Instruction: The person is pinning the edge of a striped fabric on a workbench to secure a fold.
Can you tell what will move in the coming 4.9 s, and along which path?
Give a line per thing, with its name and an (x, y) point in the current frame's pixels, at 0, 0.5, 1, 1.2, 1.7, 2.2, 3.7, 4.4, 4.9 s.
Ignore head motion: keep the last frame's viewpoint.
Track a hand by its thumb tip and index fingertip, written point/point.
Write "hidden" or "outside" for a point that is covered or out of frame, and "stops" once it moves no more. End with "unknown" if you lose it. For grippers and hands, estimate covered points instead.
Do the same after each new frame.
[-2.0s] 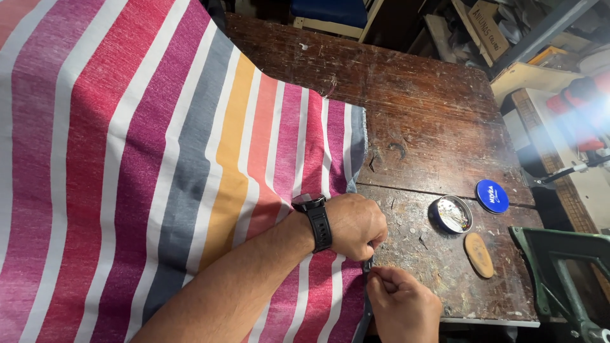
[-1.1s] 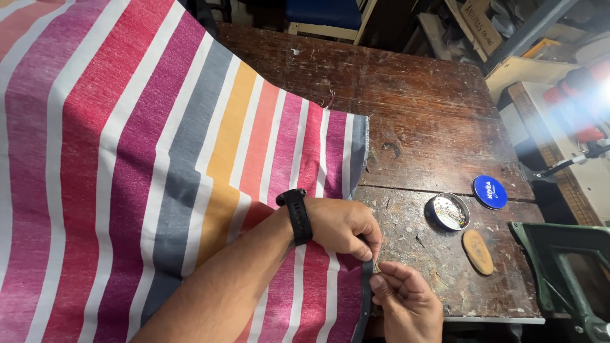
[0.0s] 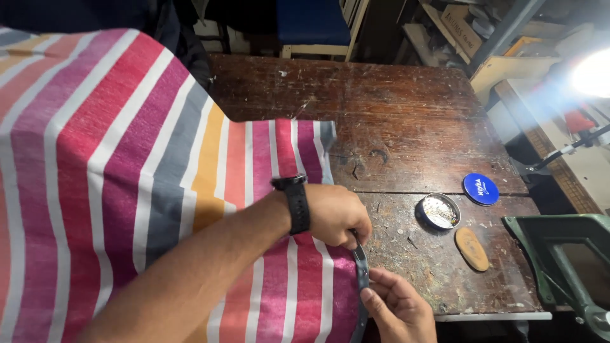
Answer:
striped fabric: (152, 191) (137, 202) (158, 210) (158, 213) (161, 204) (162, 197) (166, 204) (164, 203) (170, 200)
left hand: (352, 245)/(355, 247) (345, 238)/(353, 232) (356, 231)/(366, 241) (352, 227)/(359, 241) (378, 225)/(363, 231) (374, 217)/(361, 228) (374, 282)/(394, 266) (373, 290)/(381, 285) (369, 279)/(368, 276)

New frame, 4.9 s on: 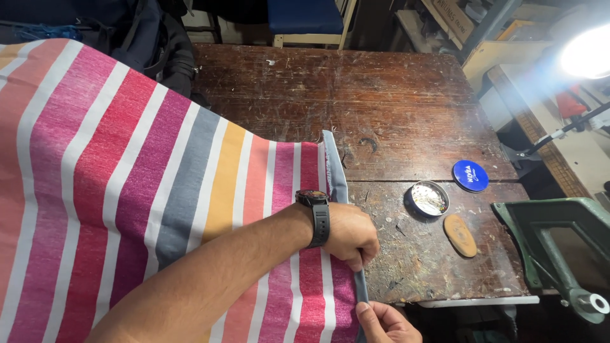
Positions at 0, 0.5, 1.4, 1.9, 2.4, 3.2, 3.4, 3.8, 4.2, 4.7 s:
striped fabric: (154, 191) (188, 183) (192, 187) (191, 188) (172, 189) (168, 187) stops
sewing pin: hidden hidden hidden (437, 187) (412, 217) (366, 270) (364, 268) (361, 267) (365, 263) (365, 272)
left hand: (357, 266)/(356, 263) (349, 251)/(348, 259) (347, 254)/(349, 260) (348, 253)/(348, 259) (353, 247)/(350, 256) (361, 248)/(354, 252) (361, 247)/(356, 254) (358, 247)/(349, 252) (359, 248)/(353, 254) (357, 250)/(356, 259)

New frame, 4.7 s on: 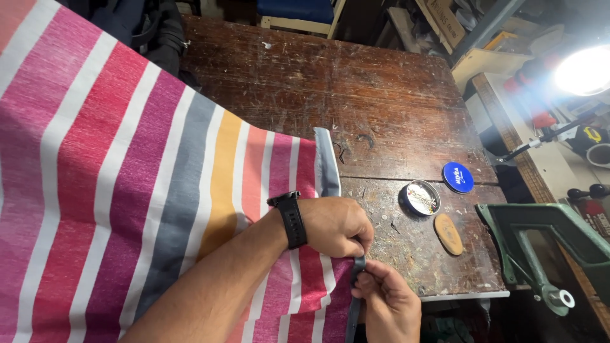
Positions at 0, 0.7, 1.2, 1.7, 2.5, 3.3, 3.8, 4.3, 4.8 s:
striped fabric: (152, 176) (151, 176) (125, 175) (139, 202) (138, 195) (148, 190) (154, 191) stops
left hand: (359, 251)/(357, 259) (365, 261)/(367, 264) (356, 246)/(363, 245) (350, 242)/(372, 243) (355, 231)/(359, 235) (364, 202)/(357, 216) (370, 226)/(367, 216) (371, 235)/(375, 208) (368, 235)/(376, 210)
right hand: (361, 277)/(363, 263) (367, 282)/(374, 263) (357, 282)/(371, 252) (370, 314)/(382, 298) (366, 275)/(374, 264) (375, 275)/(373, 263) (360, 274)/(360, 261) (362, 275)/(368, 266) (359, 272)/(371, 261)

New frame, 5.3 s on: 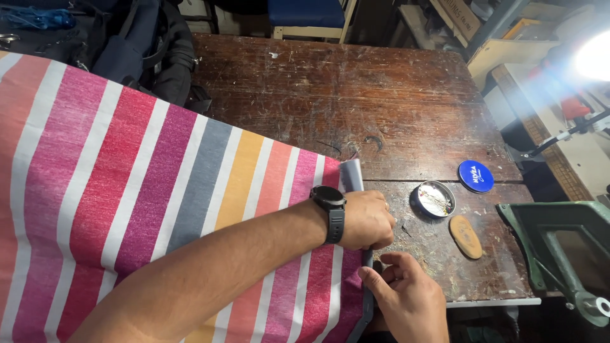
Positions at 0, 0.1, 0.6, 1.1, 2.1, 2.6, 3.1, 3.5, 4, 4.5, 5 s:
striped fabric: (164, 200) (164, 199) (172, 189) (195, 190) (194, 194) (192, 194) (193, 194) (193, 193) (190, 193) (176, 193) (168, 194)
sewing pin: hidden hidden hidden hidden hidden hidden (438, 188) (443, 190) (440, 189) (438, 214) (368, 255)
left hand: (366, 246)/(370, 249) (368, 243)/(371, 246) (371, 248)/(374, 246) (355, 240)/(359, 246) (358, 240)/(360, 245) (359, 243)/(360, 245) (356, 241)/(359, 245) (356, 238)/(360, 242) (363, 245)/(360, 240) (356, 238)/(358, 242) (365, 238)/(356, 234)
right hand: (362, 270)/(380, 263) (363, 269)/(377, 261) (369, 266)/(370, 270) (465, 204)/(463, 200) (432, 195)/(428, 192) (432, 198)/(431, 194) (442, 189)/(440, 192) (443, 188)/(441, 191) (443, 192)/(438, 188) (448, 223)/(445, 212) (371, 260)/(376, 257)

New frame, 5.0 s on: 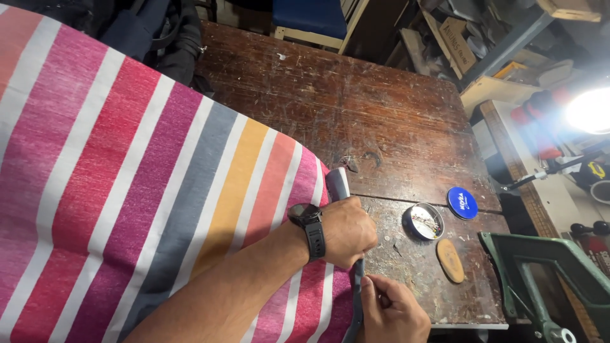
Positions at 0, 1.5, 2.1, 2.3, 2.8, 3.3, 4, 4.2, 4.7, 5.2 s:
left hand: (361, 256)/(352, 252) (357, 258)/(351, 258) (359, 250)/(357, 255) (360, 253)/(359, 256) (364, 255)/(363, 261) (364, 255)/(364, 260) (365, 257)/(364, 261) (366, 260)/(367, 264) (369, 260)/(368, 265) (366, 264)/(368, 273)
right hand: (365, 279)/(371, 277) (362, 266)/(362, 271) (368, 273)/(366, 277) (368, 278)/(370, 281) (371, 275)/(372, 289) (376, 276)/(363, 295) (369, 279)/(369, 288) (369, 282)/(368, 286) stops

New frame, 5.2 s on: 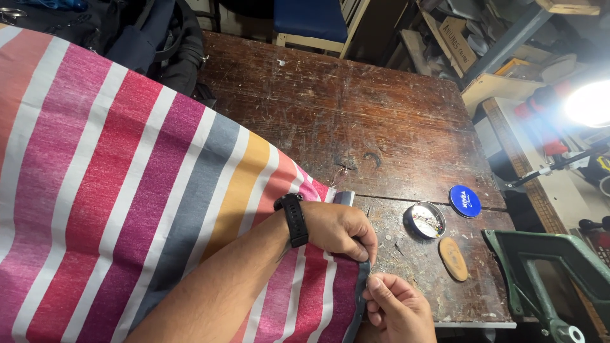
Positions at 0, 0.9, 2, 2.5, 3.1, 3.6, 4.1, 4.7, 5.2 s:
striped fabric: (164, 195) (157, 195) (154, 200) (155, 200) (160, 196) (159, 194) (161, 193) (172, 185) (180, 180)
left hand: (366, 261)/(368, 270) (360, 242)/(367, 247) (358, 196)/(362, 207) (363, 198)/(362, 196) (354, 182)/(363, 179) (359, 189)/(364, 177) (359, 190)/(360, 182) (385, 178)/(389, 169) (389, 182)/(384, 180)
right hand: (372, 281)/(368, 280) (370, 279)/(385, 254) (360, 242)/(362, 233) (358, 243)/(358, 231) (361, 237)/(355, 224) (353, 227)/(361, 229) (356, 221)/(364, 217) (368, 202)/(362, 206) (370, 201)/(363, 205)

